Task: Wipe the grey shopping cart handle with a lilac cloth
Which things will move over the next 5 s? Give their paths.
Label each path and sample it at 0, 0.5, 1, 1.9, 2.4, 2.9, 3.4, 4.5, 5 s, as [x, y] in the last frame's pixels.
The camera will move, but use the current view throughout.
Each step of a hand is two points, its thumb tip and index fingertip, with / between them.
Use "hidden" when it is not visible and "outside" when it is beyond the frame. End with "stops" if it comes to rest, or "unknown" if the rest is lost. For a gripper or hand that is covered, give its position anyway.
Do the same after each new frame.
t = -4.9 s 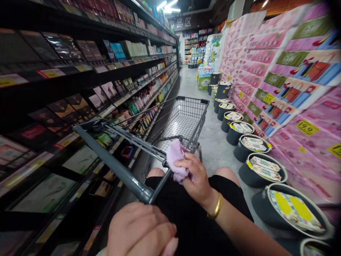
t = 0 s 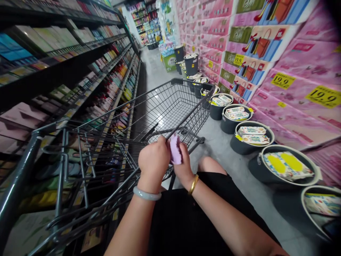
grey wire shopping cart: [140, 134] [138, 132] [139, 130] [154, 123] [154, 123] [159, 122] [159, 123] [160, 118] [160, 119]
lilac cloth: [175, 149] [175, 138] [178, 130] [195, 139] [200, 137] [211, 126] [216, 135] [217, 140] [217, 141]
left hand: [168, 142]/[162, 148] [163, 142]/[157, 147] [153, 148]/[146, 154] [194, 130]/[183, 136] [192, 134]/[180, 139] [200, 132]/[196, 125] [206, 131]/[197, 133] [197, 130]/[191, 132] [189, 131]/[180, 136]
right hand: [173, 152]/[174, 144] [175, 145]/[176, 137] [181, 137]/[181, 130] [196, 140]/[199, 133] [205, 139]/[206, 133] [212, 136]/[214, 132] [219, 135]/[222, 130] [220, 139]/[222, 137] unknown

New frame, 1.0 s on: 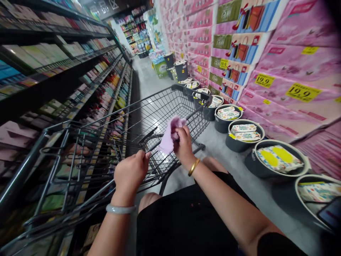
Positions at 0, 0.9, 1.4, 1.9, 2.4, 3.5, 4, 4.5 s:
grey wire shopping cart: [133, 139] [147, 131] [147, 131] [152, 129] [153, 130] [153, 125] [153, 126] [157, 125]
lilac cloth: [172, 135] [189, 142] [193, 139] [203, 129] [209, 136] [210, 141] [211, 142] [211, 144]
left hand: [148, 155]/[141, 161] [186, 134]/[177, 140] [185, 138]/[174, 144] [192, 135]/[188, 129] [198, 134]/[190, 136] [190, 133]/[184, 136] [182, 136]/[175, 141] [177, 135]/[174, 141]
right hand: [175, 141]/[174, 135] [189, 143]/[192, 136] [198, 141]/[199, 135] [205, 138]/[205, 134] [212, 136]/[214, 131] [214, 139]/[215, 137] unknown

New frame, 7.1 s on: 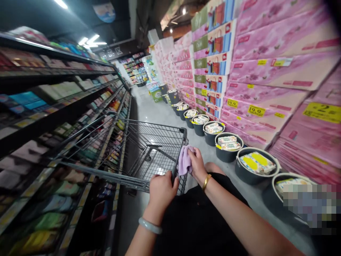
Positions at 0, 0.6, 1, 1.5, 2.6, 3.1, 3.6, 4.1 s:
grey wire shopping cart: [136, 153] [129, 168] [133, 169] [133, 172] [140, 164] stops
lilac cloth: [184, 160] [182, 172] [182, 172] [186, 179] [186, 172] [174, 177] [179, 162] [174, 172]
left hand: [176, 177]/[171, 180] [177, 184]/[172, 181] [177, 191]/[170, 186] [175, 199]/[170, 193] [176, 191]/[169, 196] [172, 194]/[169, 196] [171, 194]/[168, 196] [170, 192]/[170, 193]
right hand: [188, 151]/[189, 149] [181, 165]/[183, 159] [183, 163]/[185, 159] [186, 170]/[188, 166] [187, 166]/[189, 159] [178, 175]/[172, 170] [177, 169]/[173, 166] [173, 174]/[172, 172]

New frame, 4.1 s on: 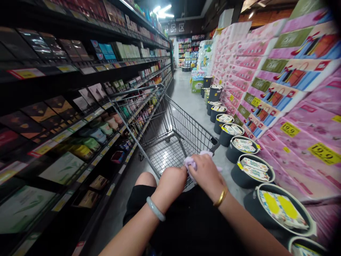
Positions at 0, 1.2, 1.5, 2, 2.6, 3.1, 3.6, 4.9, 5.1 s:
grey wire shopping cart: [166, 139] [173, 136] [176, 133] [179, 130] [176, 128] [175, 128] [175, 128] [172, 127] [176, 127]
lilac cloth: [194, 161] [196, 162] [187, 163] [207, 157] [196, 173] [191, 166] [192, 166] [176, 160] [179, 162]
left hand: [183, 174]/[182, 175] [182, 167]/[177, 166] [181, 165]/[175, 163] [187, 164]/[186, 155] [180, 165]/[185, 153] [179, 165]/[182, 153] [178, 165]/[183, 153] [156, 164]/[159, 151] [164, 159]/[165, 150]
right hand: [193, 162]/[192, 160] [198, 161]/[193, 156] [193, 162]/[188, 156] [210, 157]/[205, 151] [205, 171]/[197, 167] [199, 162]/[192, 158] [197, 169]/[190, 164] [160, 169]/[156, 167] [161, 167]/[159, 165]

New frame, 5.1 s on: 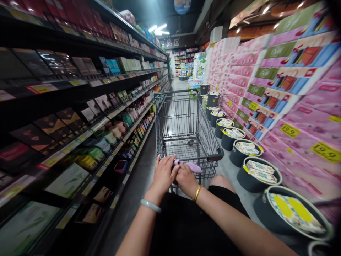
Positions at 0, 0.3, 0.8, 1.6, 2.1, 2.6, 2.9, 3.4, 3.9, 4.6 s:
grey wire shopping cart: [185, 132] [185, 134] [186, 133] [176, 135] [172, 135] [172, 135] [172, 135] [177, 136] stops
lilac cloth: [190, 166] [191, 161] [190, 154] [192, 166] [193, 173] [194, 170] [192, 169] [202, 165] [202, 161] [188, 164]
left hand: [175, 164]/[176, 155] [178, 163]/[178, 157] [183, 165]/[180, 161] [178, 170]/[180, 165] [174, 171]/[176, 166] [174, 171]/[176, 166] [172, 170]/[174, 166] [174, 168]/[175, 166] [165, 161]/[165, 164] [150, 152]/[148, 156]
right hand: [172, 173]/[170, 171] [187, 164]/[181, 160] [189, 145]/[189, 143] [176, 170]/[179, 171] [174, 180]/[177, 178] [180, 177]/[181, 175] [185, 171]/[187, 170] [191, 166]/[197, 167] [194, 163]/[197, 162] [178, 161]/[182, 161]

